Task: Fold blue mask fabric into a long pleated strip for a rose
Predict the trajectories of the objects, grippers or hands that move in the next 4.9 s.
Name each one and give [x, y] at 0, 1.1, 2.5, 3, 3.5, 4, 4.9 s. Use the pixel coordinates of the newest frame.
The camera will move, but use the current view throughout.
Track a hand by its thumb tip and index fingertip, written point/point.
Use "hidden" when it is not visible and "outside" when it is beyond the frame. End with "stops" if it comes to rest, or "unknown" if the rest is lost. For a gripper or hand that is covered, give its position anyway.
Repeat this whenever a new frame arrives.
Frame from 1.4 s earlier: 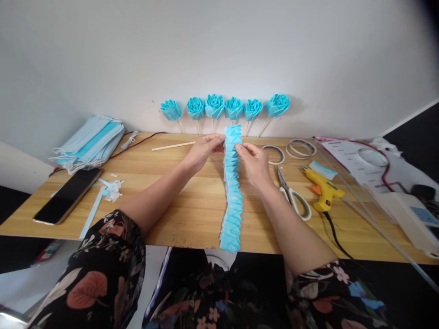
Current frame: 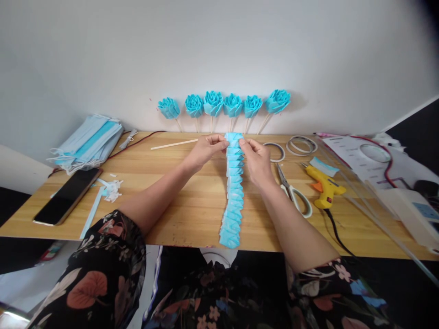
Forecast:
pleated blue fabric strip: [235, 181] [231, 166] [231, 168] [229, 164] [229, 163] [228, 160] [229, 157]
left hand: [233, 142]/[227, 148] [226, 139]/[224, 142] [230, 147]/[222, 148] [226, 141]/[216, 147] [230, 148]/[220, 151] [227, 142]/[217, 147] [225, 144]/[216, 148]
right hand: [240, 139]/[240, 152] [235, 143]/[234, 150] [233, 144]/[236, 154] [234, 143]/[231, 152] [232, 145]/[233, 152] [231, 145]/[230, 154] [236, 141]/[231, 151]

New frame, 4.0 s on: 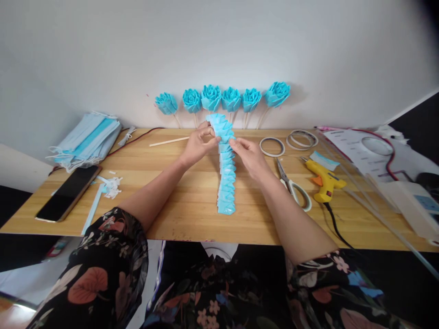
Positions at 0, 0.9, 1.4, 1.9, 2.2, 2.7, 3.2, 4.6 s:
pleated blue fabric strip: [227, 155] [228, 152] [228, 148] [226, 146] [227, 142] [227, 144] [224, 140] [227, 132]
right hand: [230, 140]/[229, 149] [234, 136]/[230, 146] [230, 142]/[229, 147] [232, 139]/[229, 148] [228, 144]/[231, 151] [230, 140]/[232, 151] [230, 141]/[229, 148] [225, 154]/[224, 145]

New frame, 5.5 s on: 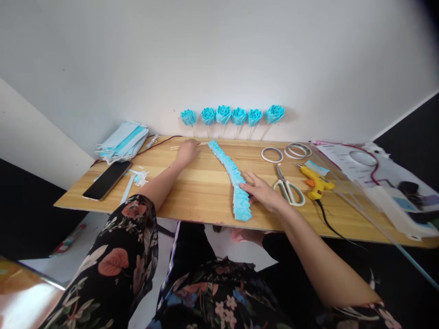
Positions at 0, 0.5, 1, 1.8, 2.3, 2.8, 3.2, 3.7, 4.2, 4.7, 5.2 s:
right hand: [239, 184]/[241, 172] [236, 150]/[233, 152] [219, 143]/[219, 145] [237, 139]/[234, 140] unknown

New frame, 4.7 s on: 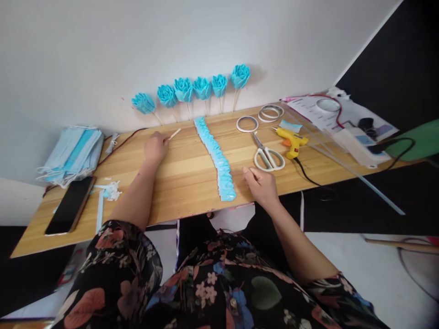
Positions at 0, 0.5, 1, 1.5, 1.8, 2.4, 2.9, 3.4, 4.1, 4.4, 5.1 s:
left hand: [167, 140]/[170, 138] [168, 140]/[171, 137] [169, 140]/[173, 139] [177, 138]/[183, 135] [195, 143]/[202, 144] [200, 142]/[201, 145] [196, 144]/[201, 145] [202, 149]/[211, 150] [204, 152]/[209, 156] [202, 152]/[210, 155] [199, 152]/[207, 151]
right hand: [244, 169]/[247, 184] [240, 163]/[241, 177] [221, 130]/[217, 130] [216, 134]/[213, 136] [215, 134]/[214, 136] [215, 134]/[215, 137] [218, 131]/[218, 133] [220, 135]/[224, 139] [218, 137]/[222, 141] [226, 121]/[231, 129] [294, 158]/[295, 150]

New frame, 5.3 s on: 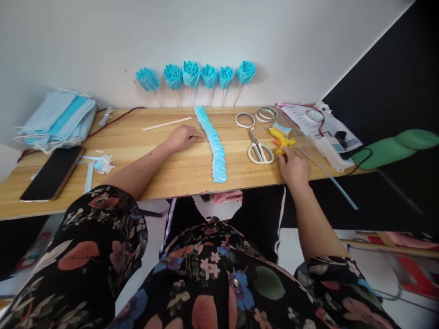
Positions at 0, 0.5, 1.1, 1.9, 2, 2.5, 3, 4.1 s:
yellow hot glue gun: [282, 140] [283, 140] [291, 141] [274, 131] [263, 131] [295, 132] [267, 112] [260, 125]
white-handled scissors: [258, 147] [258, 147] [258, 147] [258, 147] [258, 147] [271, 139] [279, 138] [279, 138]
left hand: [198, 137]/[204, 139] [197, 137]/[203, 140] [197, 136]/[203, 139] [197, 136]/[203, 138] [197, 135]/[203, 139] [198, 135]/[204, 139] [198, 135]/[204, 138] [233, 140]/[226, 147]
right hand: [281, 156]/[283, 148] [290, 150]/[299, 145] [290, 147]/[290, 151] [259, 139]/[255, 139] [251, 140]/[249, 137] [278, 142]/[281, 138] [259, 116]/[251, 121] [270, 123]/[234, 123]

